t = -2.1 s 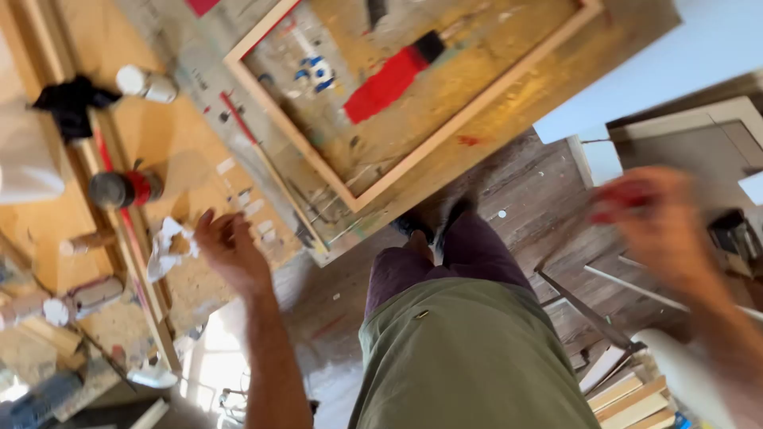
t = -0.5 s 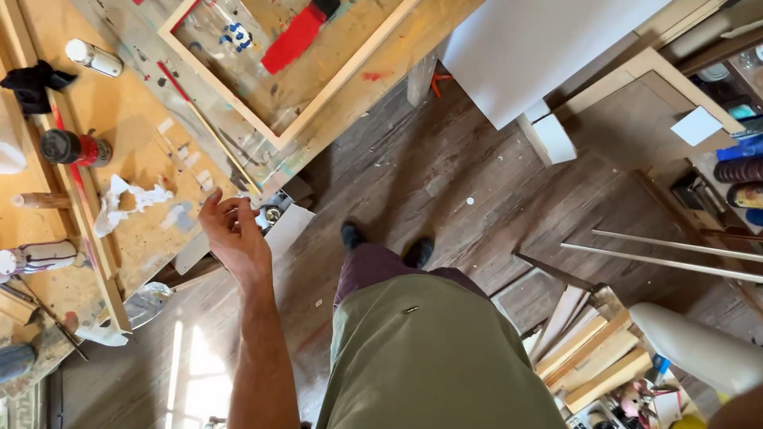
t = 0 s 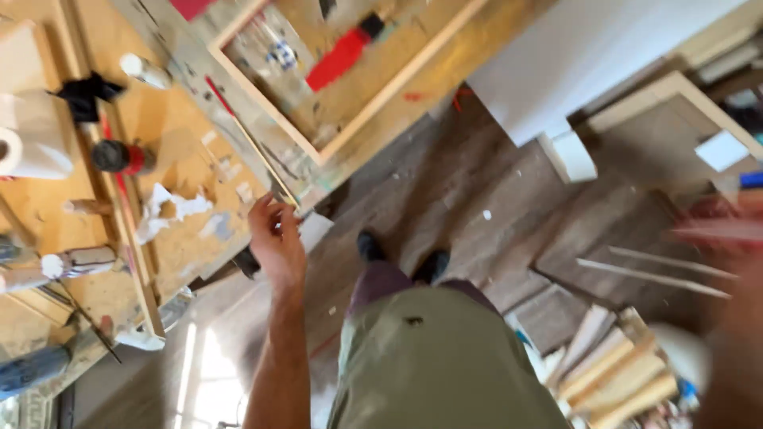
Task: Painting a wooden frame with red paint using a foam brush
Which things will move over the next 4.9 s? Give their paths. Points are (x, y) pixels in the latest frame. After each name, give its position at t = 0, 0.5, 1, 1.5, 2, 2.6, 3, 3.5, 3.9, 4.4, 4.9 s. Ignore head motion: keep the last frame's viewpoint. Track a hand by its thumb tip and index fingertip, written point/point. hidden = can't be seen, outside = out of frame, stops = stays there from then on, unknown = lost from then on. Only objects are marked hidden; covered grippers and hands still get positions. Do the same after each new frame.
small red paint bottle: (719, 230) (464, 170) (370, 126) (344, 65) (311, 83) (312, 56) stops
foam brush with wooden handle: (381, 19) (381, 19) (381, 19) (381, 19) (381, 19) outside outside stops
left hand: (282, 212)/(271, 204) (322, 206)/(310, 184) (321, 155)/(311, 135) (351, 65)/(316, 40) (329, 74)/(297, 65) (306, 52)/(304, 43) (306, 40)/(310, 38) (303, 42)/(306, 39) (299, 51)/(303, 47) (301, 48)/(303, 43) (303, 43)/(305, 39)
right hand: (654, 275)/(616, 222) (471, 147)/(447, 150) (375, 85)/(354, 131) (340, 22)/(327, 78) (386, 7)/outside outside outside stops

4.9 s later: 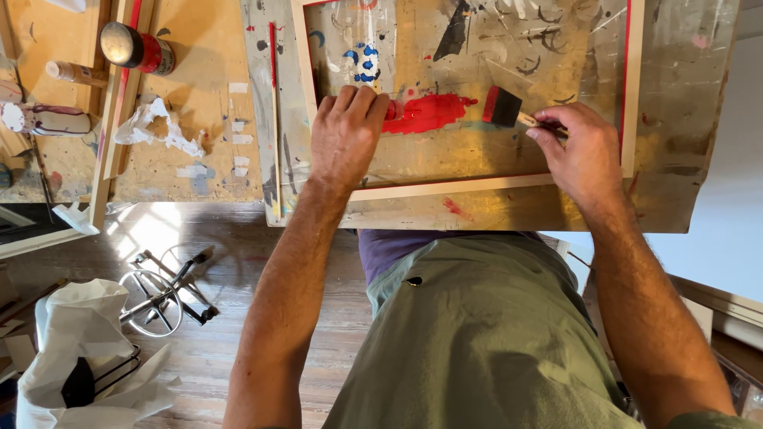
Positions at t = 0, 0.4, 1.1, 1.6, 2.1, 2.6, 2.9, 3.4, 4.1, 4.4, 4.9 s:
small red paint bottle: (389, 111) (394, 113) (371, 95) (373, 59) (379, 63) stops
foam brush with wooden handle: (522, 117) (520, 118) (520, 125) (500, 121) (446, 119) (411, 119) (409, 121) (390, 194) (353, 210) (342, 210) (338, 209)
left hand: (380, 103)/(385, 103) (383, 109)/(389, 107) (375, 108)/(366, 75) (381, 75)/(369, 41) (289, 165)/(290, 161) (286, 173)/(284, 173) (278, 170)/(276, 170) (249, 180)/(247, 179) (200, 171)/(200, 175) stops
right hand: (529, 130)/(536, 117) (529, 130)/(536, 115) (532, 141)/(538, 125) (519, 137)/(532, 130) (469, 121)/(467, 116) (421, 131)/(417, 121) (417, 131)/(415, 125) (399, 200)/(404, 193) (356, 216)/(355, 210) (345, 217)/(344, 211) (351, 220)/(349, 211)

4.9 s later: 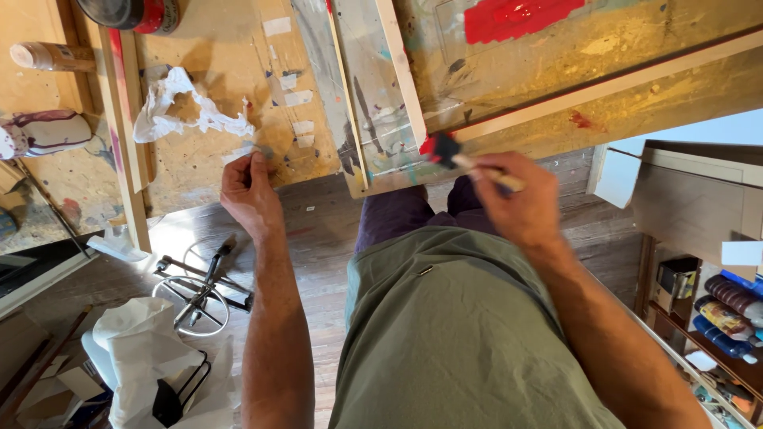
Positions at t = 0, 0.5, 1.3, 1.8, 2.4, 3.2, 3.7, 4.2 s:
foam brush with wooden handle: (463, 160) (479, 144) (487, 141) (501, 136) (566, 4) (567, 108) (604, 96) (598, 101)
right hand: (486, 168)/(484, 158) (502, 149)/(499, 147) (514, 143)/(514, 132) (533, 136)/(529, 132) outside (588, 111)/(585, 105) (633, 96)/(632, 94) (636, 104)/(636, 99)

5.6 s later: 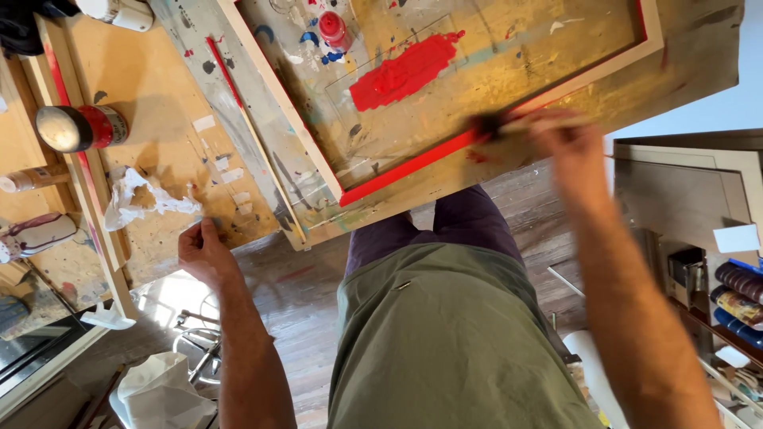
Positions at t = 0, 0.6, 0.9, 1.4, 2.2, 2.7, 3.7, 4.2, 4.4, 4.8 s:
foam brush with wooden handle: (508, 125) (410, 71) (407, 77) (598, 95) (485, 161) (634, 73) (635, 80) (654, 72) (655, 71) (463, 172)
right hand: (550, 118)/(551, 109) (426, 65)/(420, 57) (425, 69)/(419, 59) (639, 88)/(639, 83) (503, 172)/(490, 165) (630, 101)/(624, 109) (656, 86)/(653, 81) (676, 85)/(670, 76) (657, 90)/(659, 82) (462, 188)/(462, 179)

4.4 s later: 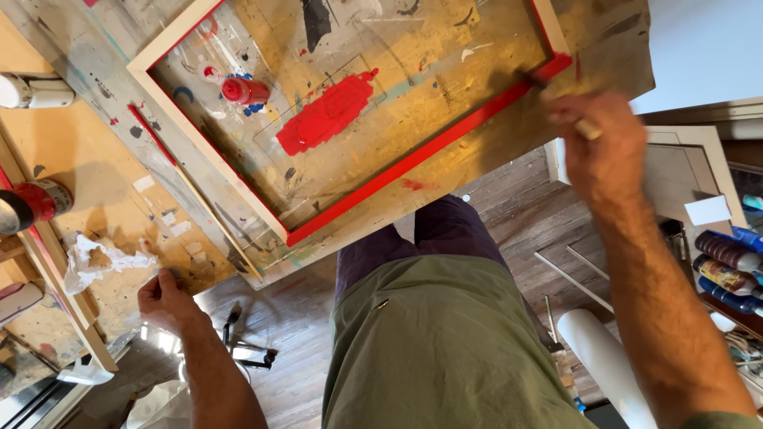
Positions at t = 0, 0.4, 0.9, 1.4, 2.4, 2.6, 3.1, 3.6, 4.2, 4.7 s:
foam brush with wooden handle: (551, 93) (377, 214) (474, 129) (486, 135) (651, 141) (615, 178) (568, 244) (443, 162) (560, 64) (693, 53)
rectangular wooden frame: (353, 75) (353, 75) (353, 75) (353, 75) (353, 75) (353, 75) (341, 62) (349, 68) (317, 48) (234, 130)
left hand: (162, 272)/(165, 276) (159, 271)/(163, 276) (162, 272)/(167, 278) (161, 272)/(163, 278) (131, 266)/(132, 266) (142, 201)/(136, 195) outside outside outside (280, 255)/(264, 248)
right hand: (557, 110)/(555, 104) (379, 229)/(376, 221) (491, 149)/(475, 140) (492, 131)/(484, 142) (670, 176)/(671, 173) (647, 197)/(643, 192) (578, 269)/(578, 262) (462, 179)/(461, 176) (607, 89)/(598, 71) outside

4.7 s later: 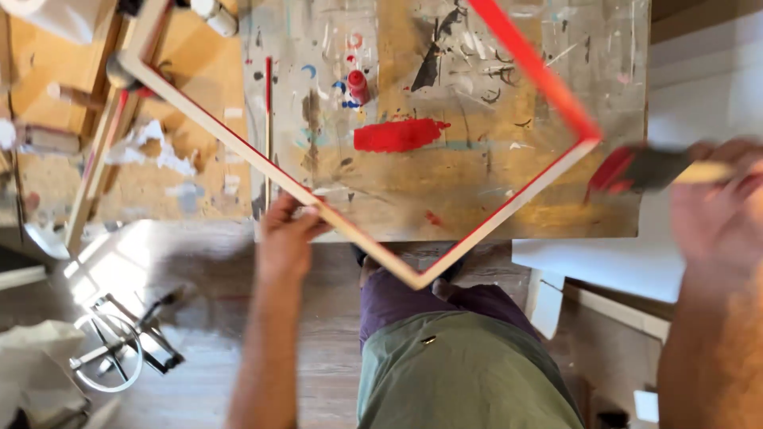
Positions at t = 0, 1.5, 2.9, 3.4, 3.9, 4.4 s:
foam brush with wooden handle: (680, 170) (657, 299) (398, 124) (411, 138) (345, 177) (302, 186)
rectangular wooden frame: (364, 95) (441, 108) (362, 78) stops
left hand: (319, 210)/(312, 197) (448, 184)/(435, 192) (308, 272)/(302, 285) (278, 272)/(273, 283) (256, 285)/(257, 286) (257, 279)/(258, 281)
right hand: (753, 184)/(730, 190) (705, 306)/(696, 306) (408, 125)/(412, 119) (425, 136)/(431, 132) (354, 181)/(357, 174) (307, 190)/(306, 183)

